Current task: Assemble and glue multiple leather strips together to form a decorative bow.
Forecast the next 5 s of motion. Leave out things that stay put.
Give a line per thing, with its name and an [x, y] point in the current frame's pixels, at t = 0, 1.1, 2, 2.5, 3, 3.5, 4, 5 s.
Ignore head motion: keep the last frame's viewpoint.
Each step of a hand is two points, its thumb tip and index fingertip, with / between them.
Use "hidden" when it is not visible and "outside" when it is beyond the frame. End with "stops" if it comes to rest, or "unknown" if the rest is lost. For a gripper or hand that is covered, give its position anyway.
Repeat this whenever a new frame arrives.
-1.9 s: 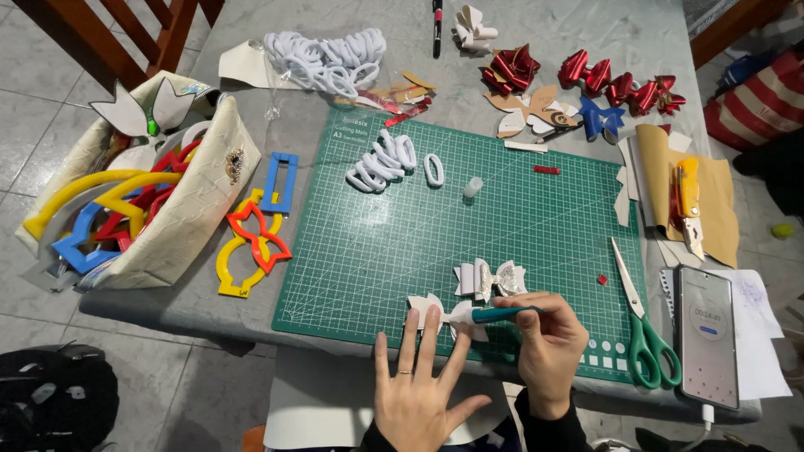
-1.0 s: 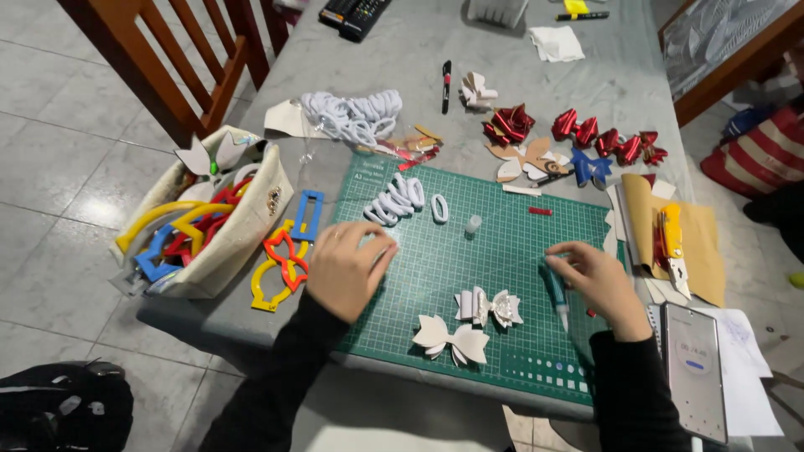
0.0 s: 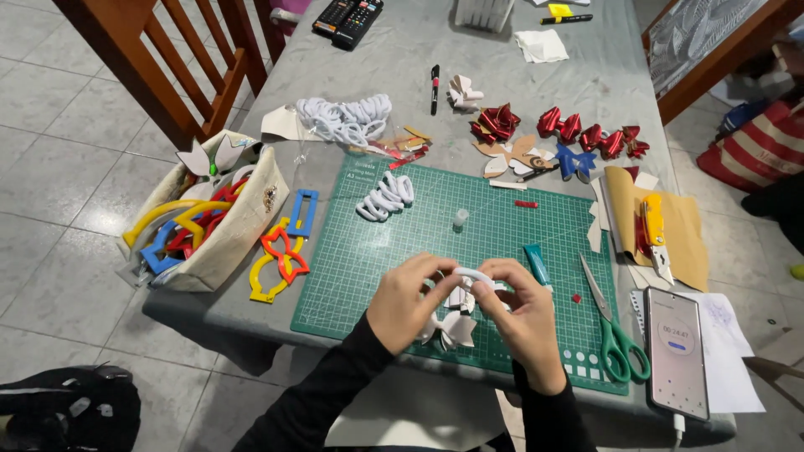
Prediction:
white hair elastic: [471, 275] [444, 323] stops
left hand: [459, 278]/[460, 271] [429, 319]/[427, 322] [431, 312]/[438, 323] [432, 327]/[433, 332] [428, 349]/[436, 331] [426, 351]/[438, 330] stops
right hand: [475, 284]/[474, 286] [455, 331]/[461, 331] [447, 333]/[456, 319] [446, 333]/[455, 316] [443, 333]/[452, 314] [487, 338]/[492, 344] [481, 229]/[478, 212] [471, 196]/[458, 193]

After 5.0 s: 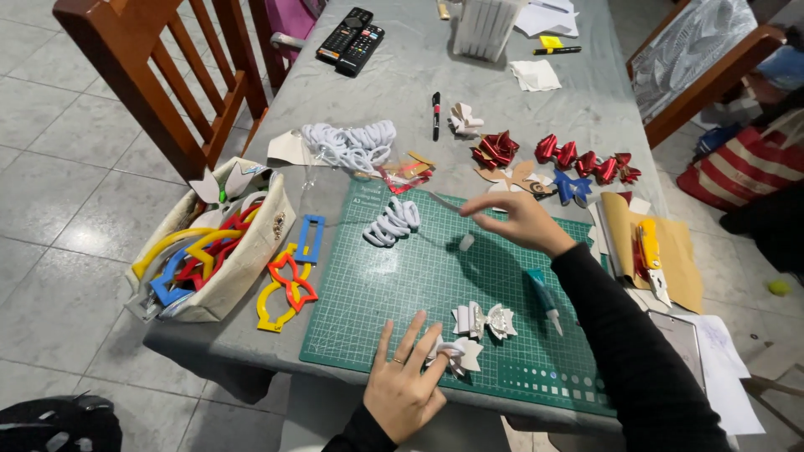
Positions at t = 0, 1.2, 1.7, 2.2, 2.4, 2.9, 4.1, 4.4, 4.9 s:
white leather strip: [446, 202] [496, 320] [489, 322] [489, 328] stops
left hand: [433, 381]/[444, 358] [460, 368]/[449, 359] [458, 365]/[445, 363] [461, 371]/[449, 362] [460, 369]/[448, 363] [459, 369]/[447, 363] [459, 370]/[448, 362] [462, 372]/[449, 362] [458, 364]/[448, 361]
right hand: [474, 219]/[462, 215] [510, 330]/[506, 324] [504, 330]/[506, 324] [500, 337]/[504, 327] stops

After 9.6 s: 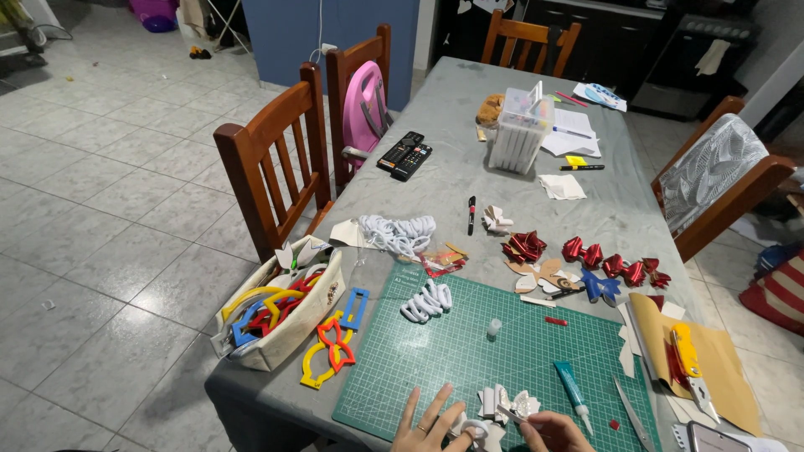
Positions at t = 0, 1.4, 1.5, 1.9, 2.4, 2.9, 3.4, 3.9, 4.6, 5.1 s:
left hand: [479, 438]/[472, 439] [480, 441]/[471, 437] [481, 439]/[473, 437] [482, 441]/[473, 436] [481, 435]/[473, 436] [482, 439]/[472, 437] [480, 441]/[473, 436] [481, 445]/[477, 435] outside/[476, 438] [463, 451]/[474, 432]

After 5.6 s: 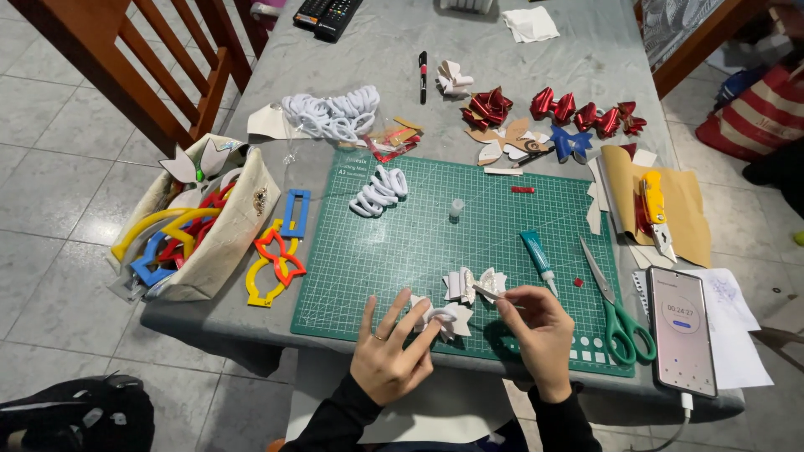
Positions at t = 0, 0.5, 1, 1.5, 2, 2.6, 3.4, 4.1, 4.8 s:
teal glue tube: [538, 257] [538, 257] [538, 257] [530, 252] [542, 312] [525, 354] [516, 362] [515, 364] [517, 372]
white leather strip: [486, 293] [460, 358] [456, 365] [461, 372] [467, 379] stops
left hand: [425, 341]/[439, 323] [460, 375]/[471, 369] [454, 358]/[469, 354] [460, 355]/[468, 369] [466, 360]/[467, 359] [465, 359]/[461, 371] stops
right hand: [500, 305]/[506, 296] [492, 384]/[478, 374] [455, 397]/[459, 382] [532, 264]/[543, 252] [544, 325]/[563, 283] [573, 361]/[566, 349] [564, 368]/[559, 359] [564, 368]/[559, 365] [567, 378]/[566, 370]

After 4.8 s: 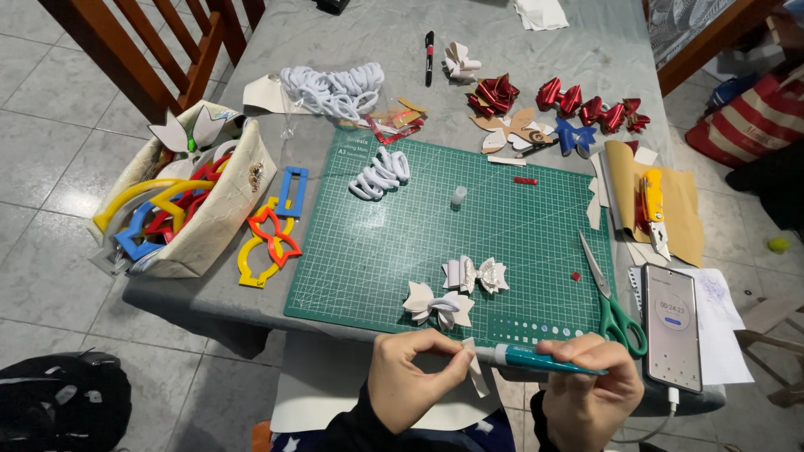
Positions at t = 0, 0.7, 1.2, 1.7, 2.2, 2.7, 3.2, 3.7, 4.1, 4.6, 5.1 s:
teal glue tube: [530, 360] [535, 348] [547, 287] [560, 281] stops
white leather bow: [437, 305] [437, 305] [437, 305] [437, 305] [449, 312] [462, 316] [474, 332] [474, 326] [475, 318] stops
white hair elastic: [442, 304] [442, 304] [442, 304] [444, 306] [446, 308] [448, 328] [486, 343] [485, 333] [484, 321] [487, 325] [489, 325]
white leather strip: [475, 369] [476, 371] [472, 358] [480, 357] [517, 314] [496, 303] [503, 278] [529, 269] [519, 326] [511, 325] [510, 324]
left hand: [470, 349]/[467, 359] [474, 347]/[469, 357] [472, 343]/[467, 343] [476, 346]/[475, 339] [431, 320]/[435, 296] [448, 328]/[445, 308] [467, 369]/[468, 313] [468, 335]/[477, 324] [469, 328]/[478, 314] stops
right hand: [576, 368]/[574, 361] [585, 358]/[578, 351] [543, 263]/[545, 248] [484, 343]/[478, 346] [519, 320]/[523, 319] [487, 339]/[501, 288] [487, 318]/[505, 275] [531, 295]/[531, 267] [525, 331]/[530, 320] [489, 323]/[495, 318] [484, 322]/[495, 317]

